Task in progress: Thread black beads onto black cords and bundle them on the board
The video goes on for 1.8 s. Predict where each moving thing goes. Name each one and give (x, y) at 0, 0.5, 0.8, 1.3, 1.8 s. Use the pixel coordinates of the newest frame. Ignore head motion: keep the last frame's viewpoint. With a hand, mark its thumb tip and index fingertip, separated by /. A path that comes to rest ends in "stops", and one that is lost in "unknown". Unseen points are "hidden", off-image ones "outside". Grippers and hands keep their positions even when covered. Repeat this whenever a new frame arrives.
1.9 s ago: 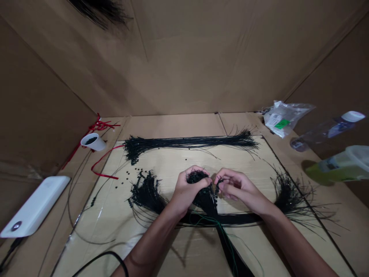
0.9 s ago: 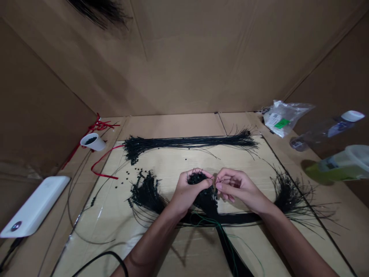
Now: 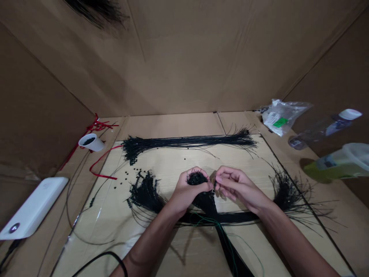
bundle of beaded black cords: (210, 209) (208, 208) (210, 211) (239, 226) outside
green tie cord: (217, 223) (215, 222) (220, 234) (229, 258) outside
left hand: (215, 185)/(208, 181) (213, 184)/(205, 180) (213, 183)/(205, 179) (229, 234)/(247, 203) (227, 264)/(221, 254)
right hand: (215, 178)/(217, 183) (220, 176)/(212, 183) (210, 224)/(209, 233) (230, 229)/(219, 222) outside

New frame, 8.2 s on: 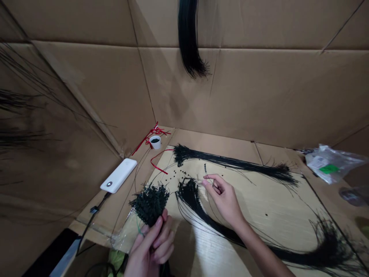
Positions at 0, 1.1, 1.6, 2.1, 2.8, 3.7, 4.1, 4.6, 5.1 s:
bundle of beaded black cords: (152, 217) (187, 210) (203, 217) (213, 221) (215, 214) (214, 201) (225, 197) (244, 202) (260, 218)
single beaded black cord: (206, 183) hidden hidden (367, 258) (261, 215) (228, 203) (242, 217) (257, 242) hidden
green tie cord: (141, 231) (174, 220) outside (196, 228) (202, 215) (218, 247) (230, 245) (246, 244) (254, 235)
left hand: (163, 220)/(167, 219) (199, 224)/(198, 213) (214, 246)/(215, 219) (231, 236)/(231, 221) (233, 212)/(230, 222) (231, 194)/(228, 204) (246, 191)/(240, 197) (268, 207)/(258, 210) (259, 195)/(252, 194)

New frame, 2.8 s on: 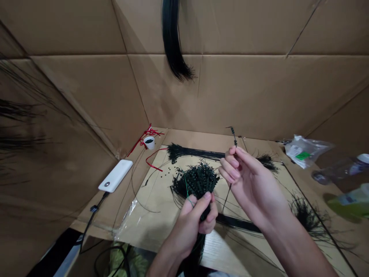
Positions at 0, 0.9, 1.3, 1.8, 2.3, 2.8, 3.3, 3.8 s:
bundle of beaded black cords: (200, 196) (198, 186) (208, 182) (225, 186) (240, 199) (241, 204) (241, 212) (243, 212)
single beaded black cord: (229, 189) (210, 187) (222, 197) (235, 216) hidden hidden hidden hidden
green tie cord: (189, 199) (201, 220) (211, 218) (225, 217) (235, 213) (241, 211) (252, 193) (212, 153)
left hand: (213, 192)/(213, 202) (211, 178)/(211, 188) (222, 175)/(221, 182) (241, 187)/(236, 191) (236, 178)/(232, 179) (234, 183)/(233, 187) (235, 173)/(236, 178) (197, 132)/(200, 138)
right hand: (233, 147)/(233, 154) (230, 169)/(218, 164) (217, 210)/(213, 228) (235, 198)/(224, 194) (243, 194)/(236, 191) (246, 193)/(236, 191) (247, 194)/(239, 200) (252, 194)/(245, 204)

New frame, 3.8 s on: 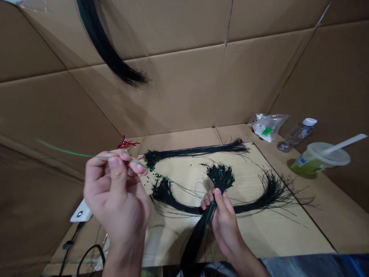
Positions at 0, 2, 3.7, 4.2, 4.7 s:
bundle of beaded black cords: (212, 207) hidden (296, 231) (295, 246) outside
green tie cord: (141, 169) (219, 220) hidden hidden hidden
left hand: (118, 153)/(118, 160) (207, 228)/(209, 220) unknown

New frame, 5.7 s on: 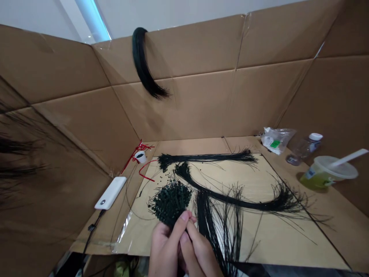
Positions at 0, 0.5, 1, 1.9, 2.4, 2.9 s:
bundle of beaded black cords: (175, 219) (176, 223) (168, 215) (164, 225) (161, 241) (172, 236)
single beaded black cord: hidden hidden (182, 221) (198, 176) hidden hidden
left hand: (189, 213)/(189, 221) (179, 205)/(183, 219) (174, 199)/(176, 206) (171, 223)/(175, 227) (167, 219)/(171, 224) (173, 207)/(178, 220)
right hand: (179, 240)/(178, 213) (191, 234)/(182, 233) (189, 234)/(184, 245) (211, 147)/(208, 159) unknown

